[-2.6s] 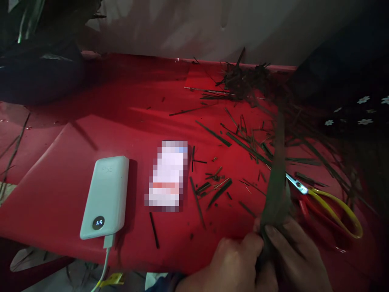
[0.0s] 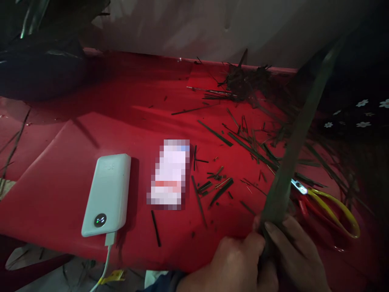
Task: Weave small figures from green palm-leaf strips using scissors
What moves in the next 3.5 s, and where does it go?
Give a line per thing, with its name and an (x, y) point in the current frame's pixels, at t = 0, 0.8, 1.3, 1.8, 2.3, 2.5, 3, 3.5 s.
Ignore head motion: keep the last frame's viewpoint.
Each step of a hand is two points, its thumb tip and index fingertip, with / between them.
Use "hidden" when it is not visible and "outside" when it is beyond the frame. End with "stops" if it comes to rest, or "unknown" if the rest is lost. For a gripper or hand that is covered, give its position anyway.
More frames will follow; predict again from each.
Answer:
long green palm leaf: (282, 185) (282, 187) (276, 194) (290, 196) (297, 204) (300, 202) (326, 205) (329, 197)
left hand: (271, 263)/(275, 257) (271, 262)/(274, 257) (265, 255)/(269, 250) (271, 256)/(270, 258) (266, 251)/(268, 255) (265, 250)/(267, 257) (274, 260)/(267, 261) (267, 256)/(271, 260)
right hand: (264, 222)/(261, 222) (264, 222)/(259, 222) (267, 220)/(261, 219) (276, 219)/(271, 217) (282, 235)/(273, 224) (280, 233)/(273, 225) (290, 229)/(285, 222) (288, 240)/(279, 227)

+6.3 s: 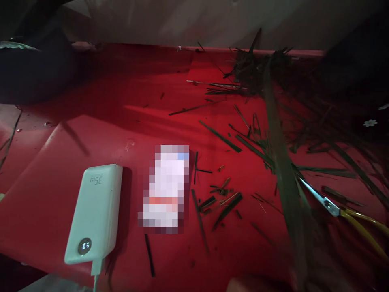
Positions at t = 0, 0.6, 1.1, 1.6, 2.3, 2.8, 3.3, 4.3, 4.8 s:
long green palm leaf: hidden hidden hidden (305, 211) (359, 238) (359, 247) (343, 282) hidden hidden

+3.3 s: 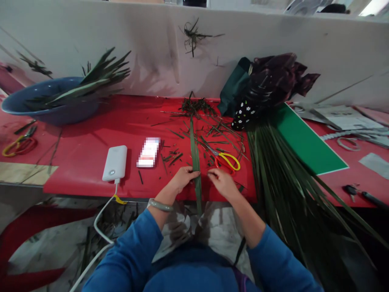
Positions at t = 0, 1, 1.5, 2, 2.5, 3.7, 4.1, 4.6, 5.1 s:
long green palm leaf: (195, 154) (179, 120) (148, 136) (166, 129) (195, 144) (282, 124) (196, 184) stops
scissors with red and yellow handles: (220, 157) (228, 187) (225, 178) (229, 179) (231, 163) stops
left hand: (202, 173)/(199, 175) (221, 133)/(217, 135) (222, 148)/(220, 150) (223, 151)/(222, 152) (213, 172)/(212, 174) (189, 168)/(189, 173) (193, 165)/(192, 168) stops
right hand: (210, 174)/(208, 173) (219, 187)/(227, 174) (227, 174)/(221, 175) (231, 173)/(225, 179) (228, 169)/(230, 163) (261, 142)/(256, 141) (193, 160)/(196, 166) (196, 167)/(197, 169) (196, 168)/(198, 171)

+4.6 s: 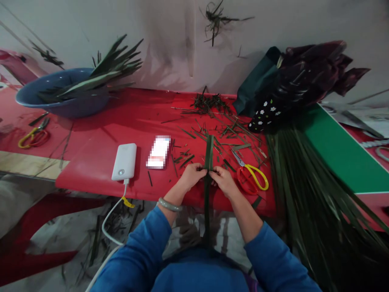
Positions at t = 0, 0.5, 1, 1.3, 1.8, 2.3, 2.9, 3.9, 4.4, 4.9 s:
left hand: (207, 171)/(206, 172) (207, 173)/(207, 173) (207, 174)/(208, 174) (208, 173)/(207, 174) (205, 167)/(206, 165) (197, 145)/(196, 144) (216, 175)/(213, 176) (213, 178)/(212, 179) stops
right hand: (209, 172)/(210, 174) (210, 174)/(211, 176) (210, 175)/(211, 177) (209, 174)/(210, 176) (208, 179)/(209, 178) (208, 184)/(210, 183) (215, 170)/(216, 173) (221, 164)/(222, 163) (218, 161)/(218, 158) (223, 158)/(223, 157)

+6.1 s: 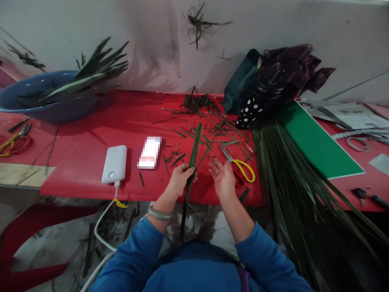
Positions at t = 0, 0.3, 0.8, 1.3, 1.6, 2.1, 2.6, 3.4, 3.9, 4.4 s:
left hand: (196, 168)/(193, 170) (200, 173)/(199, 174) (198, 172)/(197, 176) (199, 174)/(197, 175) (199, 175)/(195, 177) (200, 179)/(196, 178) (199, 178)/(195, 177) (197, 172)/(197, 174) stops
right hand: (225, 161)/(221, 160) (202, 168)/(203, 171) (202, 167)/(204, 172) (205, 165)/(205, 169) (200, 168)/(201, 172) (201, 166)/(204, 173) (200, 165)/(204, 172) (199, 168)/(201, 171) stops

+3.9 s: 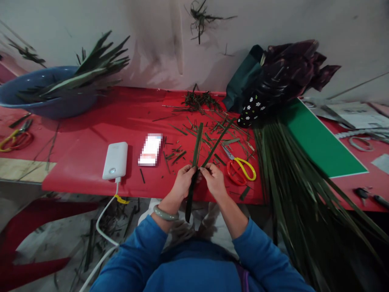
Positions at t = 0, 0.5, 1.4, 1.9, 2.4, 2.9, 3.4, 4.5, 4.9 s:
left hand: (198, 167)/(197, 170) (200, 169)/(197, 172) (199, 169)/(196, 174) (201, 175)/(199, 177) (198, 172)/(196, 173) stops

